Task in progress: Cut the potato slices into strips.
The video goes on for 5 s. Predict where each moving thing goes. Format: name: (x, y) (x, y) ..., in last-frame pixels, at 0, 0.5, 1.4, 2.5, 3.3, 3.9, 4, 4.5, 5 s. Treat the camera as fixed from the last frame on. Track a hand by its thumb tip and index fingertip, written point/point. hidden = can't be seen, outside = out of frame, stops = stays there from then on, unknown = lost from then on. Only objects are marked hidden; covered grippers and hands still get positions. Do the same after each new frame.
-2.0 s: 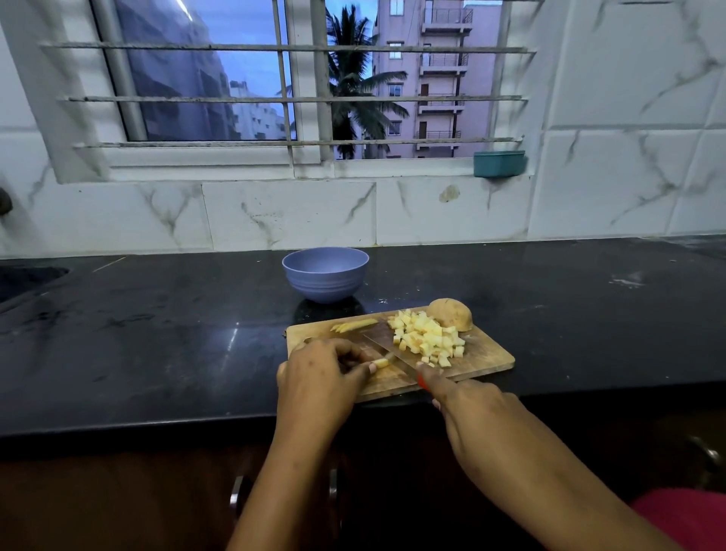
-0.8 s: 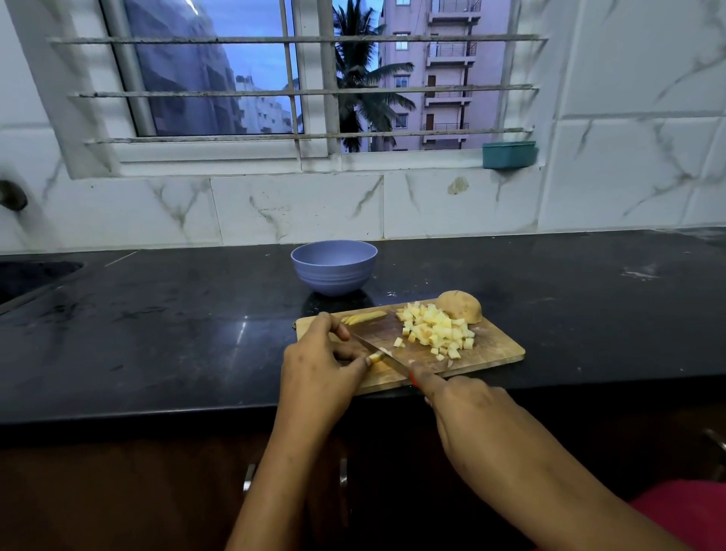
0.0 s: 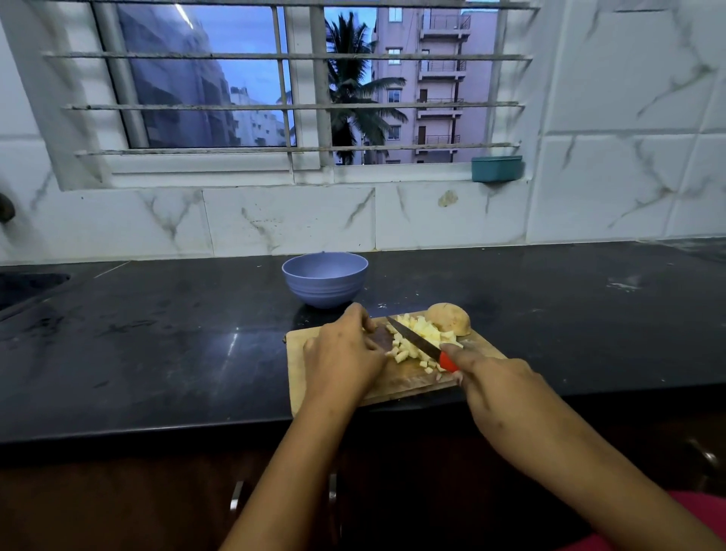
knife with orange handle: (431, 350) (436, 369) (440, 350) (404, 370) (395, 369) (412, 345) (418, 343) (389, 374) (386, 377)
potato strip: hidden (361, 328) (366, 332) (374, 367) (374, 365) (374, 366) (375, 365) (369, 367) (368, 368)
left hand: (375, 345)/(374, 328) (349, 327)/(360, 322) (353, 322)/(365, 315) (367, 365)/(372, 360) (369, 369)/(359, 359) (384, 367)/(373, 353) (381, 364)/(370, 353) (366, 371)/(354, 360) (358, 369)/(351, 362)
right hand: (459, 359)/(433, 322) (458, 369)/(441, 362) (469, 352)/(458, 351) (445, 398)/(405, 335) (441, 396)/(393, 336) (465, 376)/(420, 314) (455, 365)/(420, 311) (427, 410)/(388, 340) (421, 410)/(382, 347)

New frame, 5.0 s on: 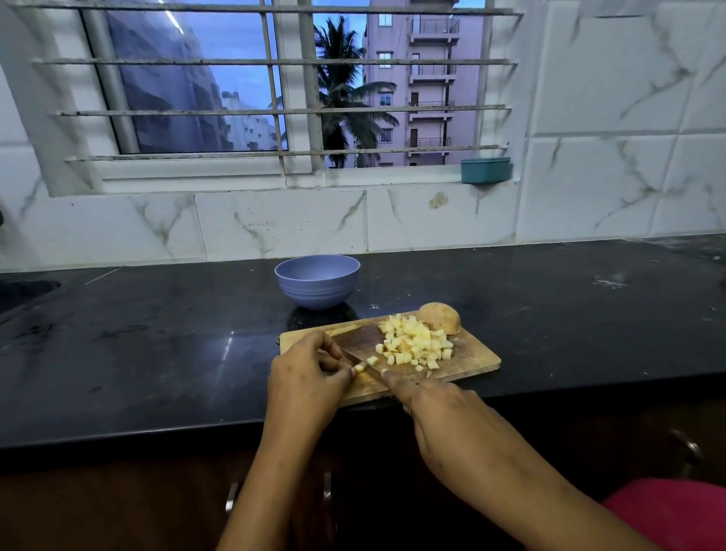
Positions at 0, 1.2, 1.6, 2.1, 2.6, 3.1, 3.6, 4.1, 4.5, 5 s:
knife with orange handle: (378, 375) (409, 356) (406, 353) (406, 355) (406, 356) (390, 367) (382, 371) (375, 376) stops
potato strip: hidden (345, 333) (354, 341) (358, 341) (364, 344) (359, 362) (356, 364) (349, 365) stops
left hand: (351, 369)/(343, 361) (331, 330)/(342, 320) (339, 333)/(342, 322) (354, 333)/(353, 333) (354, 330)/(353, 330) (349, 353)/(346, 354) (351, 354)/(345, 355) (344, 359)/(347, 359) (347, 364)/(338, 370) (341, 366)/(335, 371)
right hand: (412, 406)/(373, 345) (430, 365)/(407, 326) (432, 367)/(405, 328) (430, 364)/(405, 325) (426, 367)/(399, 329) (422, 383)/(387, 336) (419, 396)/(384, 338) (407, 402)/(373, 342) (410, 391)/(375, 337) (403, 384)/(368, 336)

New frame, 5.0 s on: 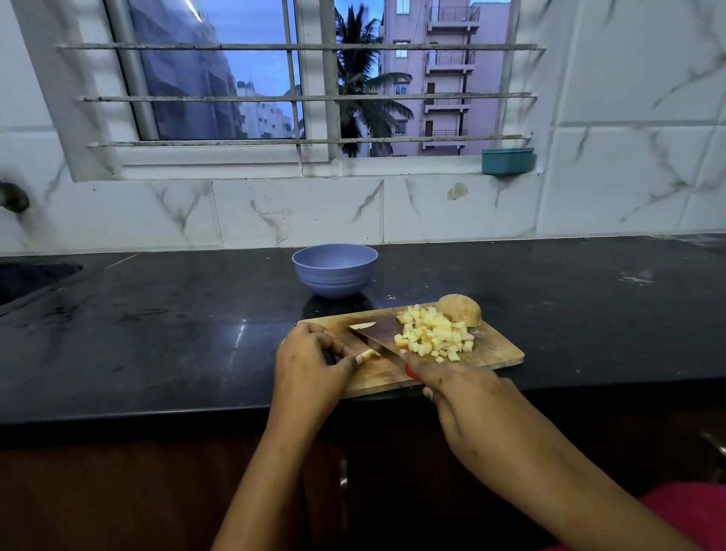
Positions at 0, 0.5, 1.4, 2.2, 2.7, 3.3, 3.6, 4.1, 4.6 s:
knife with orange handle: (396, 360) (390, 370) (426, 344) (403, 358) (409, 349) (380, 356) (401, 345) (389, 355) hidden
potato strip: (362, 325) (362, 325) (362, 325) (376, 350) (375, 350) (379, 353) (376, 354) hidden hidden
left hand: (360, 354)/(354, 359) (359, 352)/(355, 355) (354, 321)/(361, 307) (363, 339)/(365, 341) (364, 342)/(349, 344) (364, 350)/(350, 352) (365, 350)/(350, 351) (361, 349)/(346, 337) unknown
right hand: (425, 374)/(390, 324) (428, 398)/(388, 340) (448, 355)/(422, 319) (439, 392)/(402, 331) (448, 383)/(410, 320) (410, 391)/(392, 364) (440, 368)/(401, 331) (435, 384)/(378, 336) unknown

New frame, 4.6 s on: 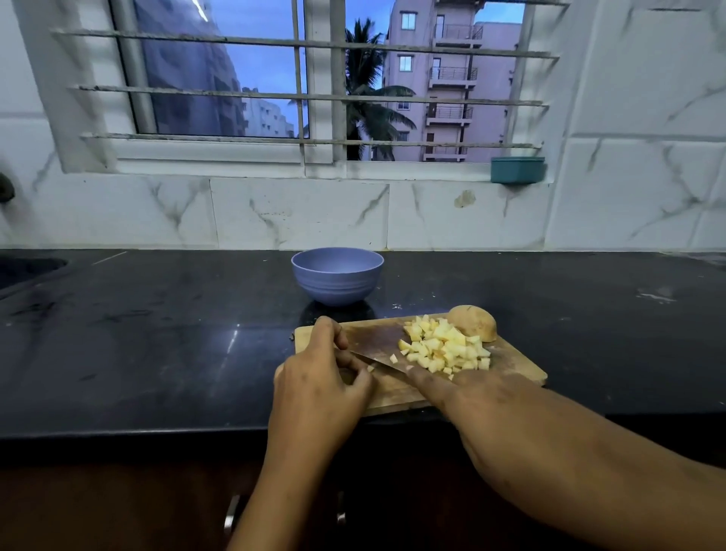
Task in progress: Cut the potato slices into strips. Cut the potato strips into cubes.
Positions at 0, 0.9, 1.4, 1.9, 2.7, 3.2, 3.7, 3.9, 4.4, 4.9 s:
knife with orange handle: hidden hidden (490, 347) (482, 356) (557, 338) (465, 372) (449, 362) (447, 357) (453, 350) (442, 348)
unpeeled potato half: (471, 323) (471, 323) (471, 323) (471, 323) (462, 280) (387, 310) (397, 352) (389, 350) (385, 351) (383, 350)
pile of potato cubes: (444, 345) (444, 345) (444, 345) (444, 345) (444, 345) (444, 345) (453, 339) (452, 337) (456, 332) (456, 332)

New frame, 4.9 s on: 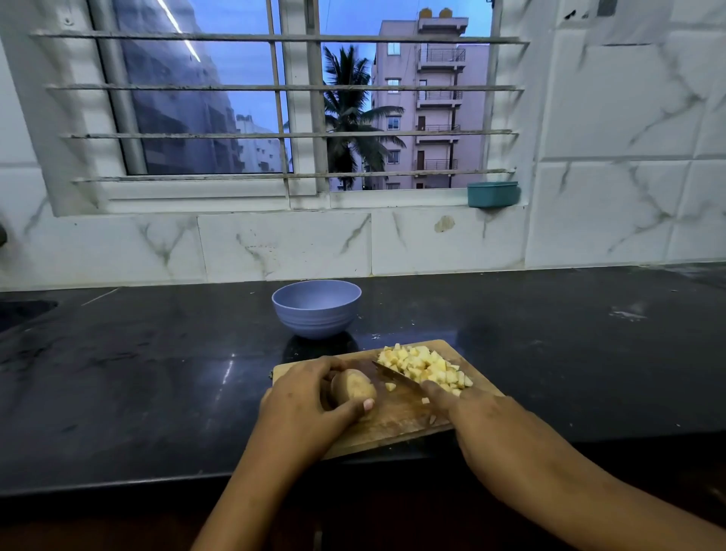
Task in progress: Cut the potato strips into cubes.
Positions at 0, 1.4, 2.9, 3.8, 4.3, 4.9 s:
knife with orange handle: (410, 384) (452, 402) (446, 395) (398, 381) (379, 381) (372, 380)
left hand: (372, 397)/(354, 360) (367, 384)/(363, 348) (364, 380)/(361, 345) (364, 391)/(365, 356) stops
right hand: (472, 416)/(417, 354) (481, 406)/(447, 382) (477, 398)/(440, 371) (423, 402)/(394, 354) (392, 395)/(375, 356) (376, 404)/(363, 383)

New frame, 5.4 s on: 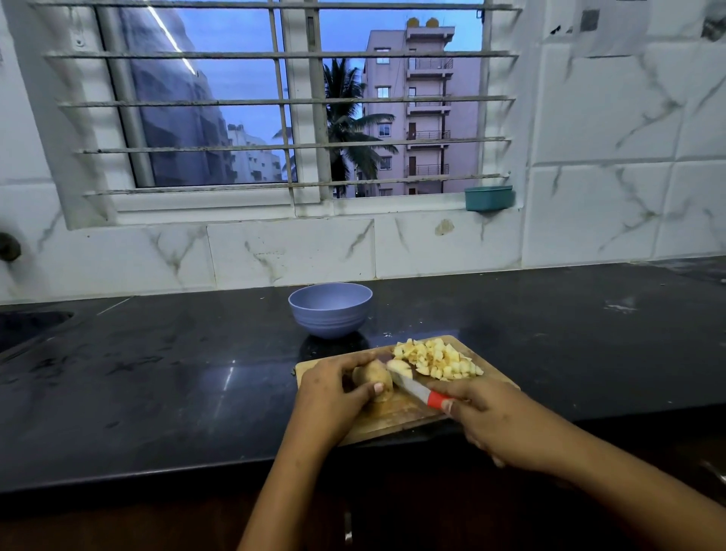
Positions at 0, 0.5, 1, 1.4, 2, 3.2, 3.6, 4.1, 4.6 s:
knife with orange handle: (421, 392) (399, 369) (388, 369) (397, 392) (419, 377) (381, 376) (401, 403) (411, 391) (390, 389)
left hand: (384, 382)/(389, 347) (381, 383)/(376, 351) stops
right hand: (436, 390)/(414, 368) (412, 374)/(395, 344) (399, 375)/(382, 355) (404, 406)/(389, 382) (435, 378)/(414, 360) (392, 387)/(380, 372) (410, 416)/(390, 392) (422, 392)/(402, 382) (408, 400)/(391, 378)

